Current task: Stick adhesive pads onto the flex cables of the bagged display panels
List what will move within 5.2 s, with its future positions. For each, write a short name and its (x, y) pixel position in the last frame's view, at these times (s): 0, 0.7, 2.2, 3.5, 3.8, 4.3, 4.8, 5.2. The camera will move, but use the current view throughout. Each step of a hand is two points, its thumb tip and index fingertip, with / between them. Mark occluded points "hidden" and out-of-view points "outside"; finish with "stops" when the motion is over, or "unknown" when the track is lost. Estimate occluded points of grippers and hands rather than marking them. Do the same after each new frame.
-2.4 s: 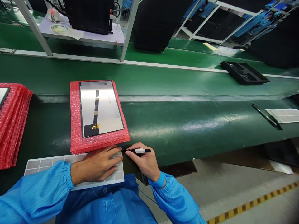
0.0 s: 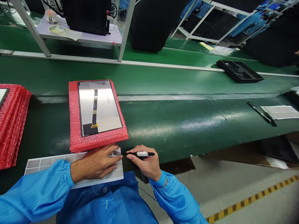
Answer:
black tweezers with white band: (141, 154) (132, 118) (117, 117) (117, 117) (117, 117) (116, 117) (119, 116) (119, 116)
grey adhesive pad: (117, 152) (105, 126) (93, 123) (94, 123) (94, 123) (93, 122) (95, 124) (94, 124)
left hand: (114, 164)/(122, 157) (89, 138)/(93, 134) (85, 139)/(89, 132) (86, 142)/(92, 131) (86, 141)/(92, 130) (86, 142)/(93, 129) (93, 158)/(100, 130) (92, 158)/(102, 133)
right hand: (127, 153)/(129, 153) (117, 121)/(125, 118) (107, 119)/(113, 118) (107, 119)/(112, 118) (106, 119)/(112, 118) (106, 119)/(112, 118) (108, 117)/(113, 117) (108, 116)/(113, 117)

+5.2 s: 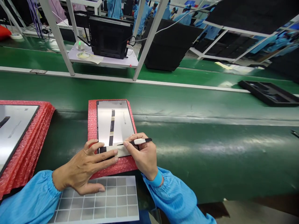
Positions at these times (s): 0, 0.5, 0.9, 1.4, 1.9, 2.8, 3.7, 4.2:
black tweezers with white band: (137, 142) (136, 142) (139, 141) (143, 134) (148, 132) (144, 138) (151, 130) (154, 130)
display panel on red bubble bag: (114, 128) (114, 128) (114, 128) (115, 132) (116, 131) (113, 134) stops
grey adhesive pad: (111, 149) (111, 149) (110, 148) (109, 148) (111, 147) (106, 151) (105, 149) (105, 145)
left hand: (104, 188)/(117, 159) (95, 178)/(107, 157) (99, 180)/(110, 154) (91, 136)/(88, 138) (93, 136)/(91, 141) (92, 135)/(91, 141) (97, 135)/(92, 141) (102, 132)/(94, 130)
right hand: (124, 141)/(130, 142) (124, 141)/(130, 141) (129, 138)/(132, 141) (132, 136)/(137, 140) (134, 137)/(137, 136) (131, 141)/(134, 139) (145, 125)/(145, 134) (145, 124)/(145, 131)

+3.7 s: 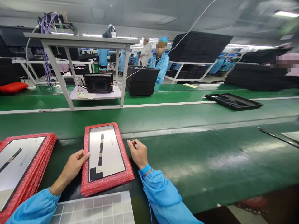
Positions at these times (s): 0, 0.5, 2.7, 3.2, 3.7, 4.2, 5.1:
black tweezers with white band: (135, 144) (138, 144) hidden hidden (163, 195) (161, 197) (166, 213)
display panel on red bubble bag: (105, 152) (105, 151) outside stops
grey adhesive pad: (100, 169) (100, 165) outside outside hidden hidden hidden
left hand: (91, 153)/(87, 161) (94, 149)/(89, 150) unknown

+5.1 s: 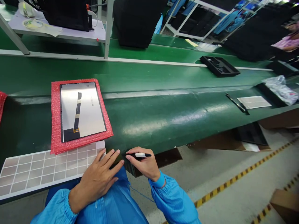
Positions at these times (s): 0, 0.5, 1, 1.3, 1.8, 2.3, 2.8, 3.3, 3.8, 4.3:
black tweezers with white band: (139, 155) (138, 155) (138, 155) (138, 155) (138, 155) (138, 154) (138, 155) (138, 154) (147, 141) (106, 119)
yellow tape piece: hidden hidden hidden hidden hidden hidden hidden hidden (122, 145) (84, 129)
left hand: (117, 175)/(124, 161) (118, 175)/(125, 160) (117, 174)/(124, 161) (117, 173)/(125, 160) (118, 174)/(124, 160) (116, 173)/(124, 161) (116, 172)/(124, 160) (118, 174)/(124, 160) (109, 179)/(117, 172) (66, 136)/(69, 136)
right hand: (127, 155)/(127, 154) (126, 155)/(126, 154) (126, 155)/(126, 155) (126, 155)/(126, 155) (126, 155)/(126, 155) (126, 154)/(126, 153) (126, 155)/(126, 154) (126, 154)/(126, 154) (133, 143)/(138, 141) (92, 123)/(101, 121)

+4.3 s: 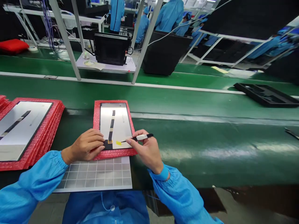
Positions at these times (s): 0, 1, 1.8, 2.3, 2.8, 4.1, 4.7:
black tweezers with white band: (139, 138) (127, 135) (127, 135) (127, 136) (127, 137) (145, 141) (148, 165)
yellow tape piece: (119, 143) (111, 142) (111, 142) (111, 143) (112, 142) (112, 143) (109, 143)
left hand: (103, 146)/(105, 147) (100, 153)/(104, 145) (100, 153)/(105, 146) (102, 166)/(111, 149) (103, 167)/(112, 149) (102, 168)/(111, 145) (118, 186)/(130, 173)
right hand: (127, 139)/(133, 139) (116, 136)/(123, 136) (117, 137)/(123, 137) (117, 137)/(123, 137) (117, 138)/(122, 138) (132, 139)/(136, 139) (136, 165)/(137, 165)

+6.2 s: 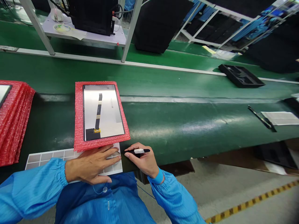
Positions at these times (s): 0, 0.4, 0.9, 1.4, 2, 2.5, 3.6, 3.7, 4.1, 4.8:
black tweezers with white band: (138, 151) (135, 152) (148, 143) (125, 124) (120, 123) stops
grey adhesive pad: hidden (117, 153) (122, 146) (103, 132) (97, 130) stops
left hand: (109, 181)/(122, 157) (109, 180)/(122, 157) (113, 177)/(119, 171) (89, 147)/(93, 137) (86, 147)/(91, 137) (86, 146)/(92, 136) (86, 150)/(92, 137) stops
right hand: (126, 152)/(127, 152) (124, 152)/(125, 152) (132, 143)/(138, 142) (113, 126)/(120, 124) (108, 125)/(114, 124) stops

